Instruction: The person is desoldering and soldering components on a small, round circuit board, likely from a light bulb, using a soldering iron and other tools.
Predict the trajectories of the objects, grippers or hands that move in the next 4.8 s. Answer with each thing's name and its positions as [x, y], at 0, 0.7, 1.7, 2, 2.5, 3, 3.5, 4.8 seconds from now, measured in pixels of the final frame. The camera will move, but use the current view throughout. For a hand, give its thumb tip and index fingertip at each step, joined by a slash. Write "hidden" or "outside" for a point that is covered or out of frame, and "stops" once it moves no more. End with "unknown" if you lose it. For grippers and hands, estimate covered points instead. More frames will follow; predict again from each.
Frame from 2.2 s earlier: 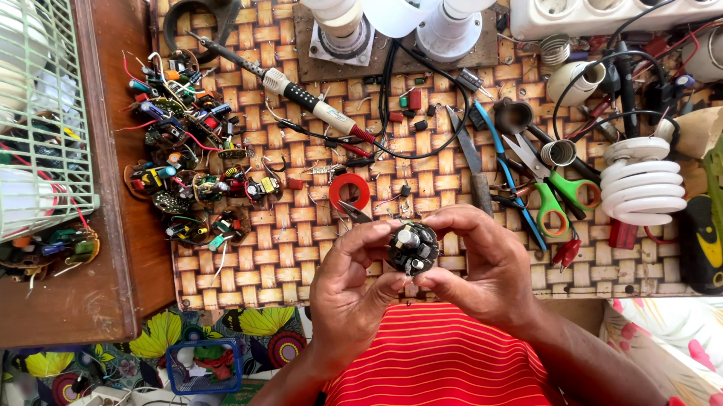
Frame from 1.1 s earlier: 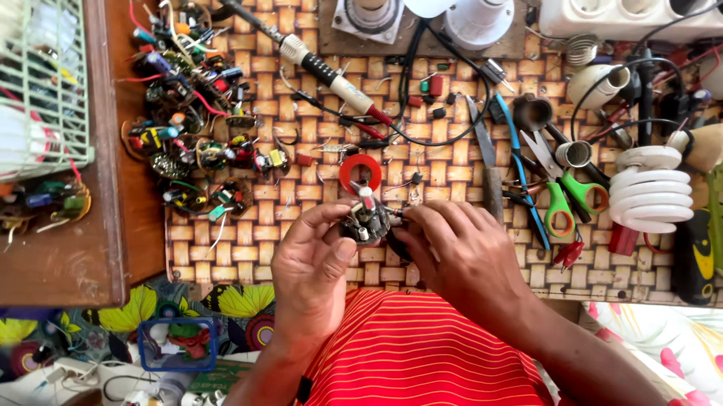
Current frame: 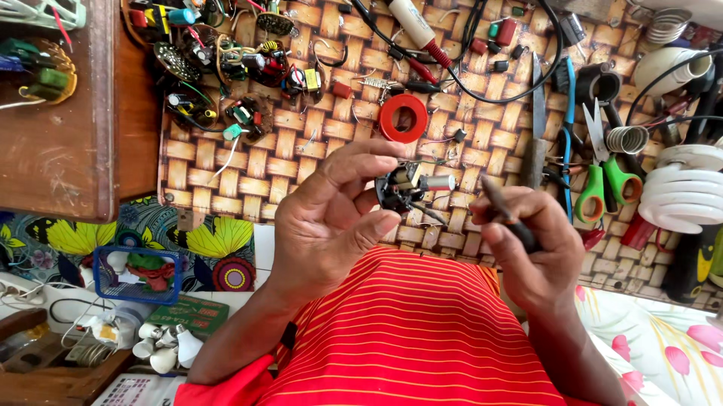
small round circuit board: [402, 188] [410, 197] [409, 209] [412, 208] [422, 210] stops
black-handled needle-nose pliers: [507, 218] [498, 231] [471, 234] [471, 234] [484, 237] [484, 232] [483, 235] [477, 234]
left hand: [392, 221]/[387, 171] [390, 206]/[399, 172] [404, 217]/[404, 177] [404, 216]/[408, 177] [430, 244]/[423, 185] [431, 238]/[425, 182] [427, 236]/[420, 181] [425, 235]/[417, 180]
right hand: [490, 226]/[500, 225] [488, 248]/[499, 236] [464, 250]/[486, 248] [463, 250]/[487, 248] [474, 246]/[503, 255] [475, 248]/[492, 246] [475, 248]/[491, 250] [467, 249]/[489, 251]

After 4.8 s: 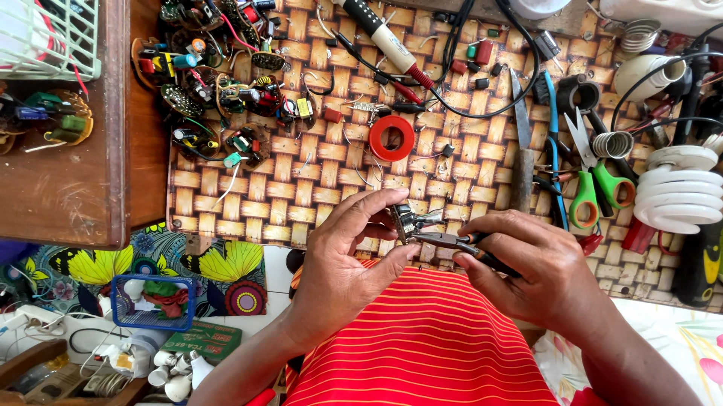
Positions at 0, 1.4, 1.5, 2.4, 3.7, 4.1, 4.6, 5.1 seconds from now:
small round circuit board: [407, 222] [377, 218] [374, 217] [391, 228] [420, 212] [426, 220] [422, 225] [472, 206]
black-handled needle-nose pliers: [465, 244] [507, 199] [501, 198] [471, 187] stops
left hand: [413, 247]/[403, 195] [393, 249]/[361, 193] [389, 251]/[359, 193] [407, 259]/[375, 208] [406, 219]/[433, 191] [382, 211]/[405, 193] [398, 228]/[418, 194] [457, 211]/[457, 177]
right hand: [458, 259]/[480, 259] [495, 206]/[508, 218] [491, 208]/[500, 208] [418, 248]/[423, 231] [406, 243]/[448, 190] [413, 252]/[446, 190] [423, 256]/[438, 194] [575, 170]/[577, 160]

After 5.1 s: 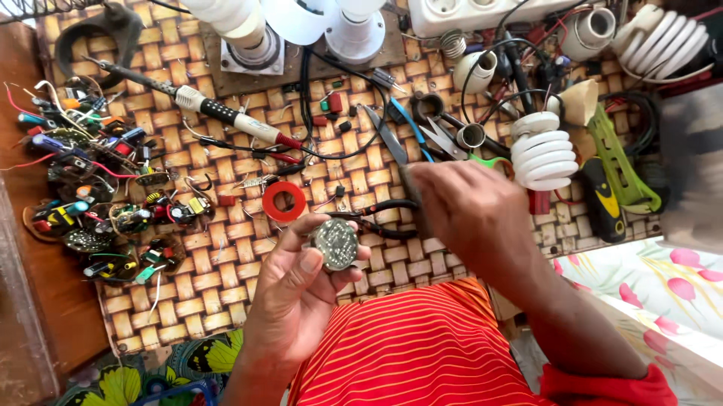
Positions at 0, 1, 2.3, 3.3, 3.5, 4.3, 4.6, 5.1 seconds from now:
small round circuit board: [336, 244] [341, 230] [312, 270] [341, 272] [341, 266] [322, 266] [308, 274] [268, 284]
blue and black toothbrush: [416, 133] [435, 114] [404, 181] [438, 157] stops
left hand: [314, 256]/[322, 222] [322, 237]/[333, 205] [286, 298]/[308, 247] [339, 302]/[322, 254] [334, 301]/[319, 259] [342, 305]/[300, 278] [310, 299]/[288, 265] [262, 303]/[254, 267]
right hand: [412, 181]/[412, 172] [432, 157]/[441, 134] [411, 191]/[401, 179] [360, 295]/[346, 238] [359, 292]/[342, 234] [336, 288]/[338, 246] [315, 295]/[316, 251] [285, 325]/[275, 254]

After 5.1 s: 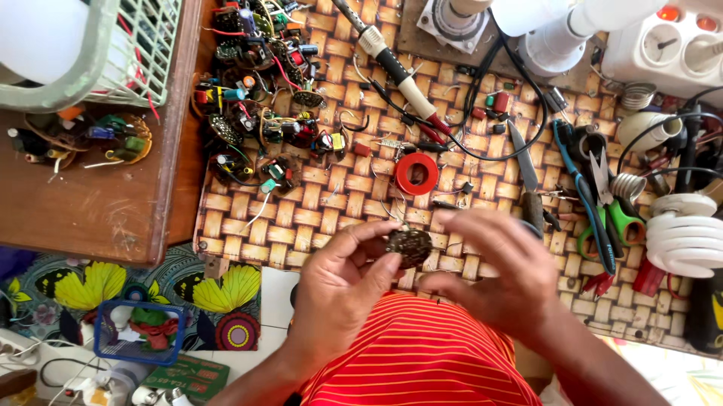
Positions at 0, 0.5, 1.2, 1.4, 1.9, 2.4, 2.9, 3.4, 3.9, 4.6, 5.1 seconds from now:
small round circuit board: [408, 246] [333, 232] [324, 224] [319, 217] [308, 206] [311, 208] [319, 214] [327, 217] [318, 217] [314, 216] [312, 220]
soldering iron: [391, 65] [387, 66] [482, 175] [472, 245] [461, 257] [458, 250] [456, 254] [465, 256] [453, 266] stops
left hand: [397, 262]/[397, 225] [321, 240]/[328, 209] [313, 234]/[316, 209] [309, 232]/[310, 201] [302, 229]/[291, 193] [304, 231]/[293, 188] [311, 237]/[304, 199] [306, 237]/[307, 198] [295, 238]/[295, 199] [296, 239]/[292, 199] [293, 243]/[285, 204]
right hand: [414, 293]/[444, 220] [404, 90]/[411, 81] [473, 197]/[474, 165] [440, 257]/[445, 217] [437, 262]/[442, 237] [431, 260]/[436, 237] [433, 264]/[438, 244] [436, 263]/[450, 237] [422, 260]/[434, 237] [428, 270]/[431, 235] [420, 262]/[428, 236]

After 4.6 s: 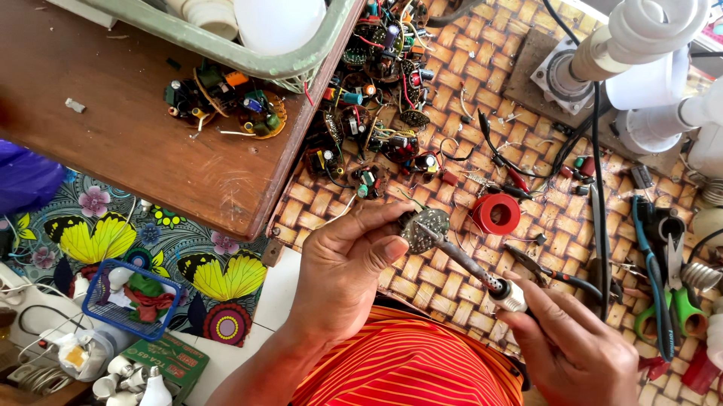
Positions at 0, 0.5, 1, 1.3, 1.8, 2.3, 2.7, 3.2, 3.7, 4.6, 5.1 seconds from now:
small round circuit board: [425, 230] [424, 233] [424, 237] [424, 236] [424, 239] [425, 240] [426, 242] [427, 243] [427, 237] [428, 252] [423, 253]
soldering iron: [529, 311] [530, 312] [531, 312] [534, 312] [535, 311] [535, 309] [537, 308] [538, 309] [543, 316] [556, 310] [555, 310]
left hand: [404, 248]/[402, 209] [402, 251]/[398, 212] [402, 252]/[401, 213] [401, 250]/[401, 212] [403, 252]/[405, 215] [406, 254]/[410, 218] [407, 257]/[408, 220] [405, 256]/[399, 224] [410, 252]/[413, 216] [403, 242]/[420, 225] [398, 241]/[418, 226]
right hand: [509, 310]/[519, 276] [506, 299]/[522, 276] [508, 304]/[522, 277] [510, 299]/[527, 278] [511, 306]/[523, 278] [509, 302]/[524, 276] [510, 300]/[523, 276] [511, 301]/[525, 277] [519, 315]/[528, 281] [532, 308]/[535, 277] [528, 305]/[535, 277]

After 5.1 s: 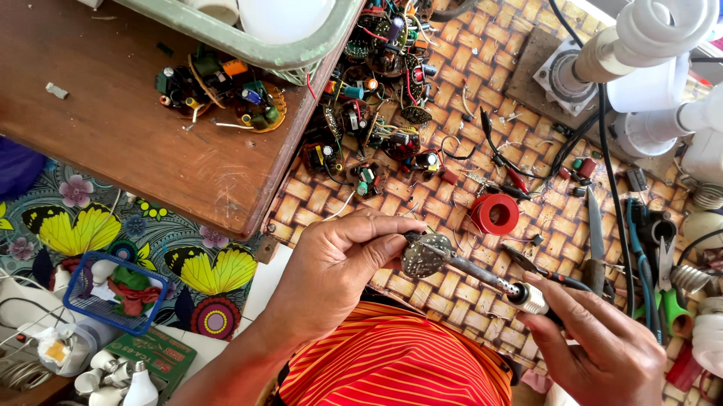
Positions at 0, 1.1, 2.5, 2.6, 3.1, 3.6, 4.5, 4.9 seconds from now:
small round circuit board: [426, 255] [421, 252] [421, 262] [419, 263] [415, 266] [417, 265] [412, 277] [403, 284]
left hand: [401, 242]/[421, 226] [401, 238]/[421, 226] [401, 244]/[421, 237] [398, 245]/[420, 237] [393, 245]/[416, 237] [393, 244]/[415, 235] [401, 251]/[418, 248] [397, 260]/[415, 259]
right hand: [528, 307]/[535, 280] [522, 304]/[534, 281] [519, 309]/[531, 283] [520, 311]/[532, 282] [517, 317]/[527, 287] [517, 318]/[529, 291] [524, 324]/[536, 295] [525, 330]/[532, 295]

